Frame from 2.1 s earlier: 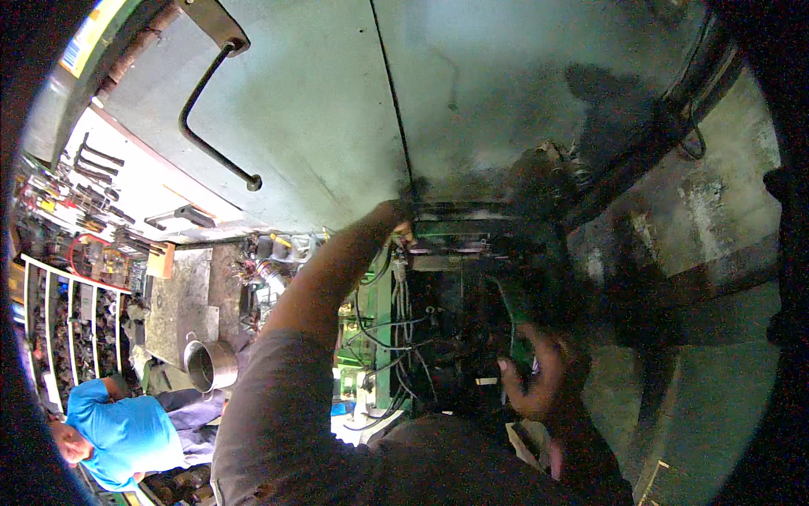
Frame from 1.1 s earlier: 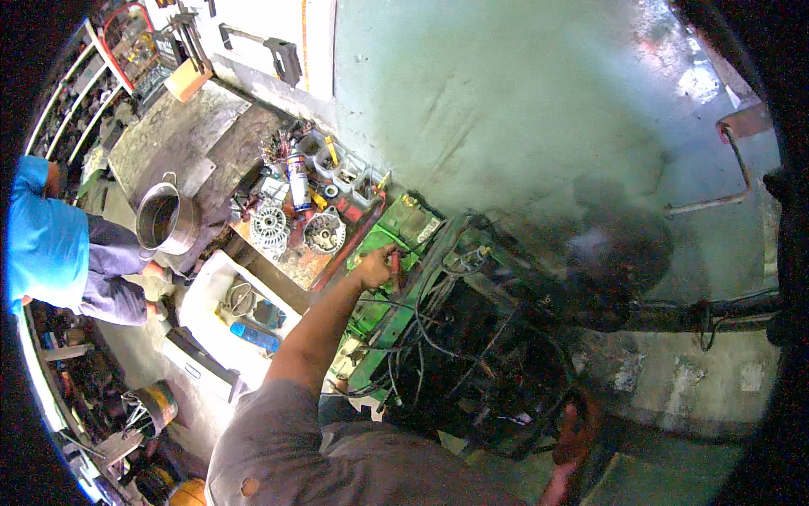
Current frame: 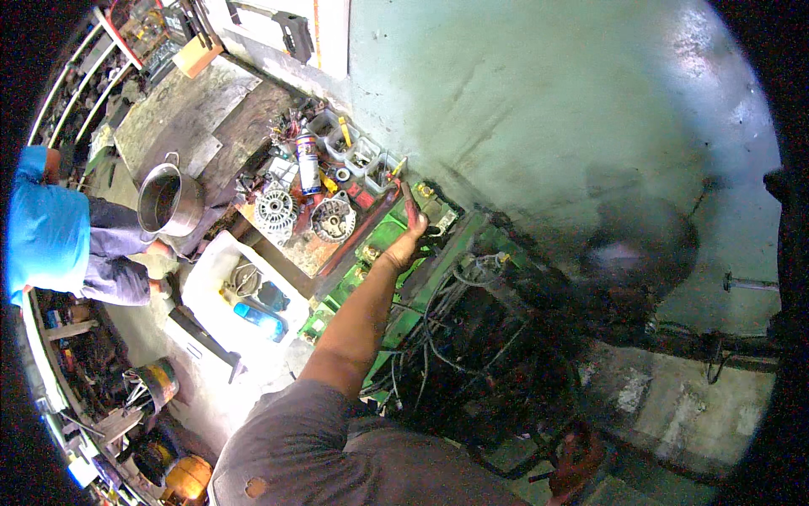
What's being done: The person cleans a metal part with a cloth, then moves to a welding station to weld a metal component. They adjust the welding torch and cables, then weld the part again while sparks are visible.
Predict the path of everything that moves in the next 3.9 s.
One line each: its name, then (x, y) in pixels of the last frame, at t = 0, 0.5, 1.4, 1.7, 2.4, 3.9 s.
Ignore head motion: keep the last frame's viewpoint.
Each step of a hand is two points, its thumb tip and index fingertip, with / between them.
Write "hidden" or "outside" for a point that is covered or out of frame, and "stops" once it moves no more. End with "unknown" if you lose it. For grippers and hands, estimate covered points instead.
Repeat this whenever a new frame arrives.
red battery clamp: (411, 206) (401, 207) (425, 204) (427, 198) (422, 208) (422, 208)
black clamp with short cable: hidden (356, 313) hidden hidden (349, 309) (330, 229)
left hand: (419, 215)/(434, 225) (418, 212)/(408, 202) (421, 223)/(417, 223) (438, 213)/(426, 221) (352, 313)/(350, 302) (333, 240)/(332, 232)
right hand: (570, 436)/(585, 423) (576, 436)/(592, 428) (569, 444)/(578, 431) (568, 453)/(575, 439) (592, 430)/(602, 414) (568, 422)/(584, 404)

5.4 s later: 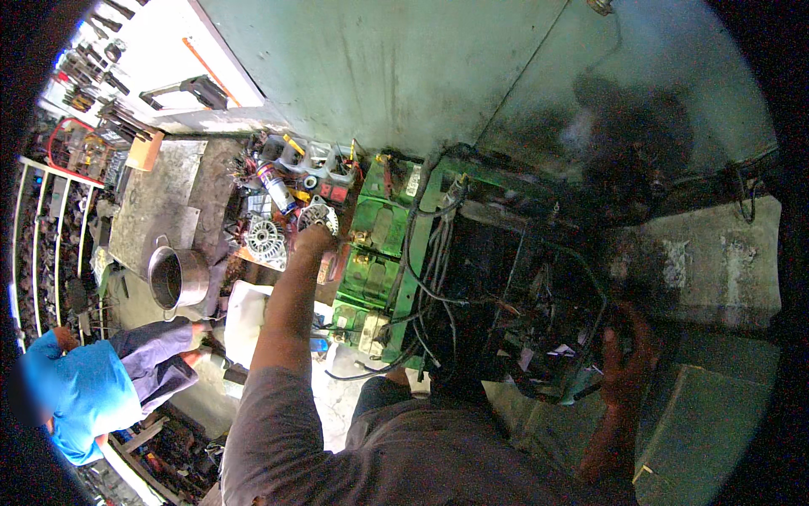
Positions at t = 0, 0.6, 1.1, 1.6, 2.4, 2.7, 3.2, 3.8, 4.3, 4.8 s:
black clamp with short cable: (316, 221) (322, 208) (316, 239) stops
black test cable: (356, 376) (356, 376) (356, 376) (357, 395) (359, 393) (373, 411) (354, 401) (339, 392) (412, 407) (375, 354)
black test cable: (386, 366) (386, 366) (386, 366) (386, 366) (386, 366) (386, 366) (386, 366) (367, 389) (467, 348) (473, 342)
left hand: (333, 240)/(322, 238) (339, 230)/(333, 217) (327, 272)/(315, 244) (338, 362)/(339, 353) (347, 366)/(337, 343) (358, 356)/(359, 353) (304, 347)/(304, 351) (316, 355)/(313, 342) (386, 381)/(382, 362) (365, 345)/(356, 320)
right hand: (608, 330)/(621, 304) (610, 332)/(623, 309) (605, 318)/(620, 297) (615, 310)/(627, 287) (612, 298)/(624, 279) (613, 302)/(626, 283) (492, 409)/(496, 397) (393, 389)/(385, 378) (496, 332)/(480, 324) (506, 327)/(499, 314)

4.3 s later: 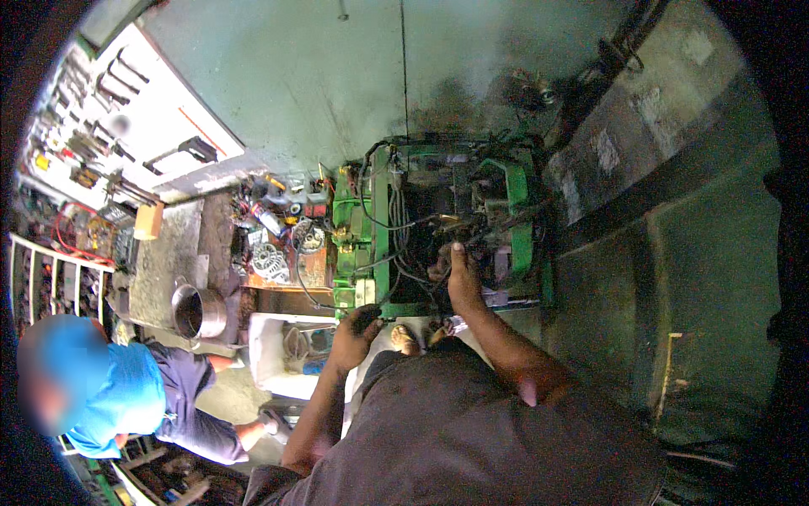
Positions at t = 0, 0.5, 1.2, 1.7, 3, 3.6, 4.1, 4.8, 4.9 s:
black test cable: (440, 276) (447, 274) (457, 276) (462, 259) (451, 250) stops
left hand: (379, 323)/(374, 311) (366, 320)/(355, 305) (372, 310)/(371, 296) (370, 308)/(368, 295) (364, 309)/(362, 305) (361, 302)/(361, 289) stops
right hand: (452, 247)/(441, 250) (464, 246)/(459, 242) (496, 244)/(494, 239) (493, 238)/(491, 232) (483, 232)/(482, 230) stops

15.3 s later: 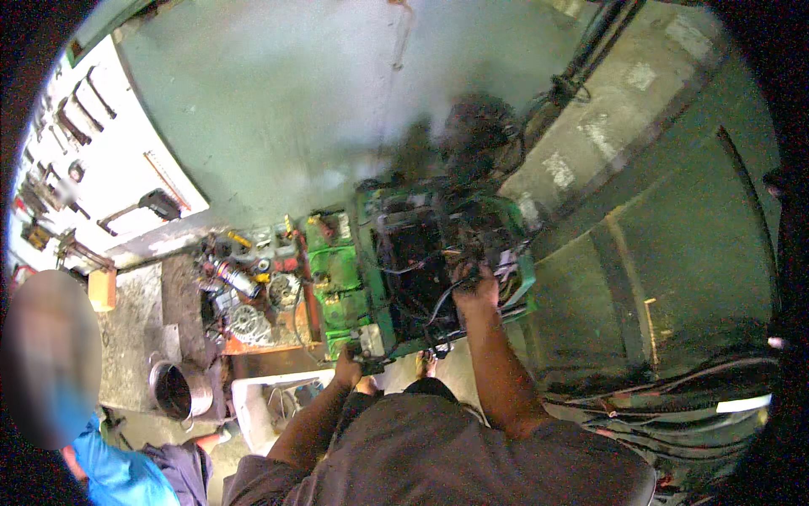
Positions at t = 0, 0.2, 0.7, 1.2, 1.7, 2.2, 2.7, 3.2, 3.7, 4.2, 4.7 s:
black clamp with short cable: (297, 291) (297, 291) (297, 291) (297, 291) (297, 291) (296, 280) (312, 280) (310, 273) (293, 288) (309, 385) (332, 379)
black test cable: (375, 359) (375, 359) (374, 359) (387, 312) stops
black test cable: (453, 287) (454, 299) (447, 316) (446, 289) stops
left hand: (365, 356)/(362, 342) (368, 359)/(361, 337) (365, 359)/(356, 346) (320, 409)/(310, 407) (329, 376)/(318, 372) (307, 280)/(299, 272) (314, 292)/(311, 291) (317, 291)/(314, 287) (295, 295)/(292, 288) (302, 389)/(300, 369) (327, 389)/(321, 388)
right hand: (481, 261)/(478, 257) (484, 264)/(479, 261) (460, 306)/(459, 299) (479, 274)/(474, 263) (503, 232)/(501, 224) (517, 226)/(519, 212) (514, 226)/(517, 216) (515, 227)/(517, 217) (523, 223)/(527, 213) (515, 213)/(519, 201) (505, 208)/(511, 194)

